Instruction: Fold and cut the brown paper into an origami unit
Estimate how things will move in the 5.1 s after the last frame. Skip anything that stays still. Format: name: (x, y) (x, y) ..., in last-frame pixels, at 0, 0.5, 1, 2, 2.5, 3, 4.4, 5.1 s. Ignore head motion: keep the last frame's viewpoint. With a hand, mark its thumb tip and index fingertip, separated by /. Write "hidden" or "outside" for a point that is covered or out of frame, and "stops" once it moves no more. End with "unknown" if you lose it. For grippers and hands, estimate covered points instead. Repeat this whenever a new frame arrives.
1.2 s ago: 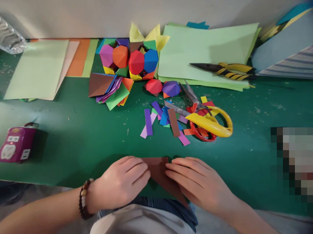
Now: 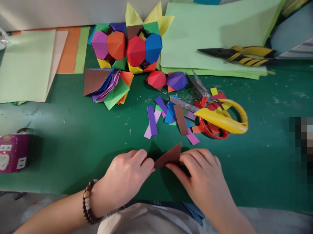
brown paper sheet: (169, 157) (166, 154) (163, 154) (163, 154) (162, 154) (192, 169) (124, 119) (138, 125)
yellow utility knife: (209, 116) (209, 116) (209, 116) (209, 116) (209, 116) (209, 116) (181, 127) (179, 126)
left hand: (152, 167)/(146, 170) (147, 163)/(152, 162) (150, 171)/(154, 168) (148, 198)/(153, 167) (151, 187)/(152, 168) (147, 168)/(153, 166) (123, 105)/(133, 103) (152, 118)/(151, 120)
right hand: (171, 162)/(177, 167) (169, 161)/(175, 162) (178, 159)/(177, 157) (147, 178)/(148, 184) (175, 164)/(175, 168) (195, 164)/(200, 174) (194, 129)/(180, 121) (180, 128)/(177, 120)

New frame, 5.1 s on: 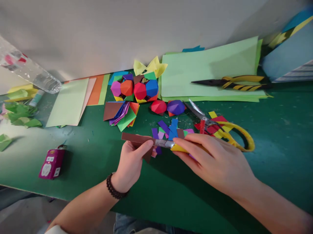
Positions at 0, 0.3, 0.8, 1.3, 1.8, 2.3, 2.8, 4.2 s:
brown paper sheet: (144, 145) (145, 146) (147, 146) (152, 151) (150, 149) (155, 153) (153, 150) (163, 157)
yellow utility knife: (179, 147) (181, 145) (182, 147) (184, 145) (191, 143) (187, 146) (192, 146) (184, 149)
left hand: (154, 140)/(154, 141) (155, 140)/(155, 142) (156, 141)/(156, 140) (153, 139)/(158, 143) (150, 138)/(153, 147) (154, 142)/(158, 149) (151, 142)/(156, 145) (160, 147)/(167, 150)
right hand: (179, 149)/(176, 142) (182, 147)/(178, 141) (182, 147)/(181, 140) (184, 146)/(183, 141) (191, 143)/(191, 137) (187, 145)/(187, 139) (192, 145)/(191, 139) (184, 148)/(182, 141)

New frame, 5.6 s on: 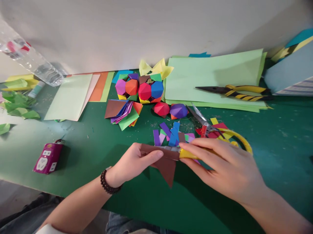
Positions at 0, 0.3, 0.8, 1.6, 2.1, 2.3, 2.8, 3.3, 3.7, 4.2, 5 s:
brown paper sheet: (164, 163) (157, 159) (156, 159) (158, 162) (160, 163) (160, 166) (161, 168) (162, 175) (161, 175) (162, 169) (163, 156)
yellow utility knife: (186, 153) (187, 149) (182, 149) (193, 141) (197, 138) (204, 141) stops
narrow brown paper offcut: hidden hidden hidden hidden (169, 159) (171, 150) (176, 140) stops
left hand: (164, 152)/(173, 159) (156, 143)/(158, 154) (157, 143)/(155, 147) (160, 146)/(155, 152) (165, 150)/(151, 154) (167, 152)/(152, 156) (166, 149)/(157, 157) (157, 145)/(156, 156) (152, 139)/(154, 157) (162, 148)/(163, 149) (164, 152)/(156, 131)
right hand: (187, 152)/(184, 145) (187, 149)/(186, 144) (183, 148)/(181, 142) (191, 145)/(189, 136) (188, 143)/(187, 136) (176, 154)/(182, 163) (171, 163)/(174, 172) (171, 168)/(176, 177) (169, 170)/(176, 179) (172, 164)/(179, 173) (174, 154)/(179, 166)

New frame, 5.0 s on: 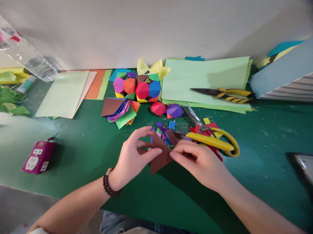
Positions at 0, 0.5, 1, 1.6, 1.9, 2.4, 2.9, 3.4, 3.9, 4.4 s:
brown paper sheet: (159, 154) (170, 148) (157, 147) (157, 155) (146, 159) (102, 107) (111, 110) (116, 118) (115, 125) (118, 136)
stack of colored paper squares: (120, 111) (120, 111) (120, 111) (120, 111) (120, 111) (120, 111) (126, 115) (126, 117) (124, 121) (126, 128)
left hand: (161, 150)/(153, 130) (166, 161)/(160, 131) (156, 145)/(152, 132) (155, 151)/(157, 143) (142, 162)/(138, 141) (85, 97)/(89, 96) (105, 104)/(105, 101) (112, 111)/(111, 107) (112, 126)/(108, 115) (112, 142)/(95, 117)
right hand: (171, 152)/(175, 163) (176, 150)/(181, 158) (175, 145)/(182, 157) (175, 154)/(180, 162) (158, 158)/(156, 154) (107, 108)/(112, 103) (128, 113)/(133, 108) (126, 116)/(129, 113) (123, 124)/(130, 110) (124, 140)/(123, 124)

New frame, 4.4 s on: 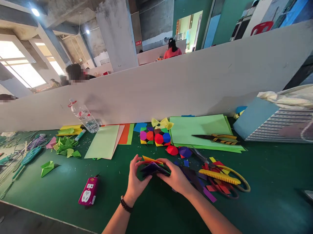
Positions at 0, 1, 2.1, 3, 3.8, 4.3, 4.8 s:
brown paper sheet: (154, 171) (162, 176) (158, 171) (158, 170) (158, 179) (160, 176) (154, 172)
stack of colored paper squares: (155, 167) (160, 174) (155, 169) (156, 169) (157, 183) (158, 180) (150, 173)
left hand: (150, 176)/(139, 157) (158, 178)/(166, 168) (153, 169)/(148, 157) (152, 173)/(149, 157) (155, 180)/(151, 177) (154, 162)/(157, 168) (150, 163)/(148, 167)
right hand: (159, 175)/(156, 162) (162, 178)/(155, 166) (162, 171)/(157, 158) (164, 173)/(162, 154) (160, 182)/(163, 184) (162, 177)/(159, 172) (159, 173)/(162, 181)

